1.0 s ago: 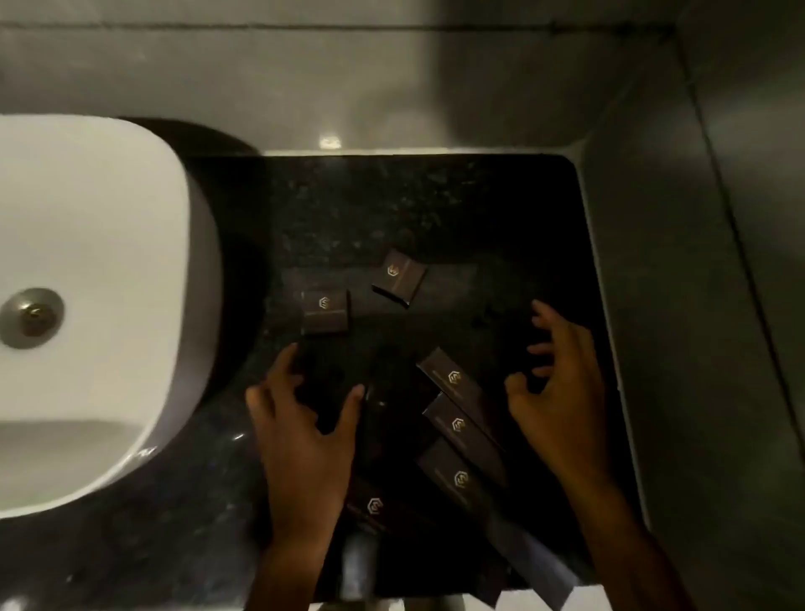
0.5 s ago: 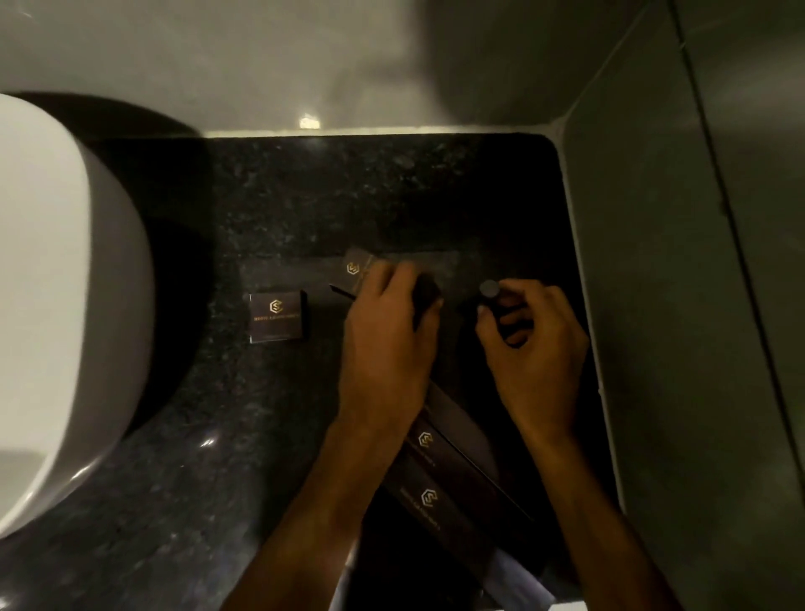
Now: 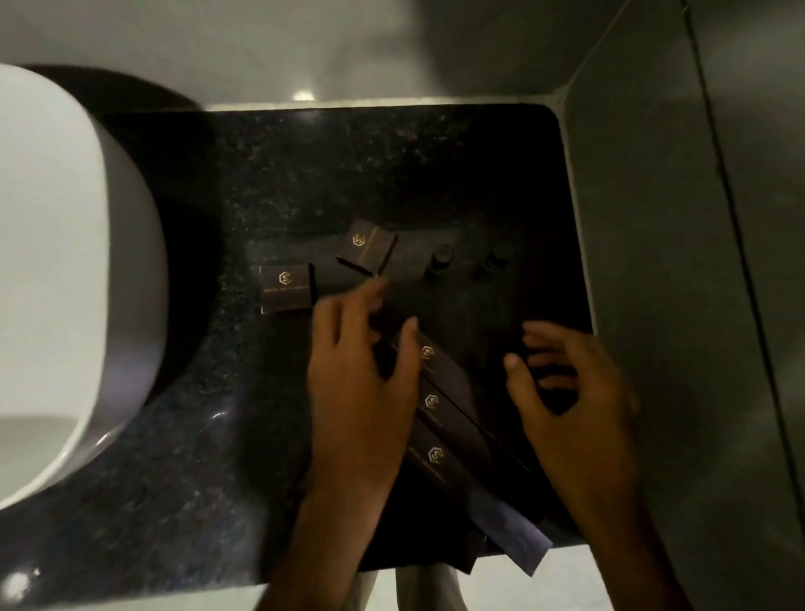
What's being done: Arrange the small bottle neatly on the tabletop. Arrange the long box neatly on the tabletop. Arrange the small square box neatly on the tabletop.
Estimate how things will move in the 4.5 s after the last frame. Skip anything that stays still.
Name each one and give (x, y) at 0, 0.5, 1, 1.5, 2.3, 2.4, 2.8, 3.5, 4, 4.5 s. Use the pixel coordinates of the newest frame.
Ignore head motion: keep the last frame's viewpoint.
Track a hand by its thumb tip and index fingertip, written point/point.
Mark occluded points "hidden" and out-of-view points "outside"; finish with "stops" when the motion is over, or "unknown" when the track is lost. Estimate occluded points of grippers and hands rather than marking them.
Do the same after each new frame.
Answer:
small square brown box: (367, 246) (367, 246) (367, 246) (367, 246) (367, 246) (367, 246) (364, 248) (361, 294) (355, 290) (361, 280)
long brown box: (468, 401) (524, 400) (552, 419) stops
long brown box: (472, 451) (488, 432) (505, 425) stops
long brown box: (475, 499) (475, 499) (470, 492) (407, 464) (392, 464) stops
long brown box: (415, 529) (415, 529) (397, 545) (317, 483) (303, 475) stops
left hand: (421, 330)/(390, 282) (489, 437)/(431, 359) (384, 510)/(326, 447) (335, 522)/(297, 428) (297, 503)/(276, 417) (275, 454)/(251, 379) (284, 319)/(275, 259) (286, 322)/(278, 259) stops
right hand: (510, 364)/(527, 330) (546, 469)/(559, 443) (519, 556)/(509, 520) (394, 552)/(393, 463) (403, 497)/(396, 436) (395, 434)/(397, 375) (352, 273)/(363, 218) (370, 325)/(359, 247) (341, 317)/(362, 252) (367, 308)/(354, 259)

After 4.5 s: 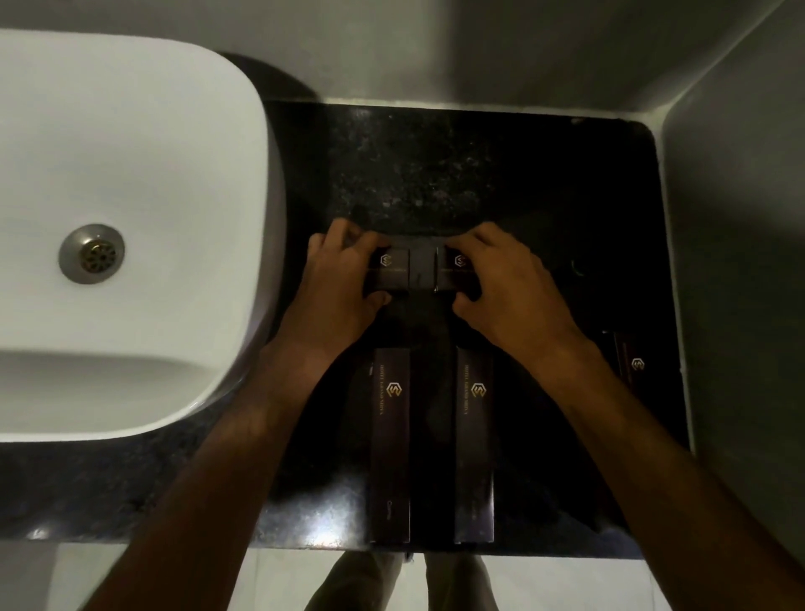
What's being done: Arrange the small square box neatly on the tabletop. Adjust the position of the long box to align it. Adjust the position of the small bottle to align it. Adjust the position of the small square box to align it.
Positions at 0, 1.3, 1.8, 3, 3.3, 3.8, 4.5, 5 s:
small dark green bottle: (524, 264) (524, 264) (524, 264) (524, 264) (524, 264) (574, 288) (565, 294) (565, 294)
small dark bottle: (572, 270) (572, 270) (572, 270) (572, 270) (572, 270) (608, 292) (598, 298) (598, 298)
long brown box: (643, 398) (643, 398) (643, 398) (645, 452) (639, 439) stops
long brown box: (586, 424) (586, 424) (586, 424) (578, 448) (573, 462) stops
long brown box: (475, 445) (458, 442) (489, 454) (489, 454) (489, 454) (489, 454) (489, 454) (459, 443)
long brown box: (390, 445) (386, 440) (397, 425) (397, 425) (397, 425) (397, 425) (390, 435) (386, 441)
left hand: (385, 300)/(388, 241) (382, 531)/(374, 437) (502, 529)/(474, 440) (625, 540)/(599, 421) (545, 309)/(525, 238) (575, 302)/(574, 273) (492, 399)/(481, 355) (382, 506)/(370, 422)
right hand: (459, 295)/(452, 248) (463, 508)/(485, 438) (648, 480)/(682, 431) (628, 510)/(682, 468) (620, 304)/(650, 267) (597, 300)/(606, 274) (573, 422)/(600, 354) (457, 513)/(473, 426)

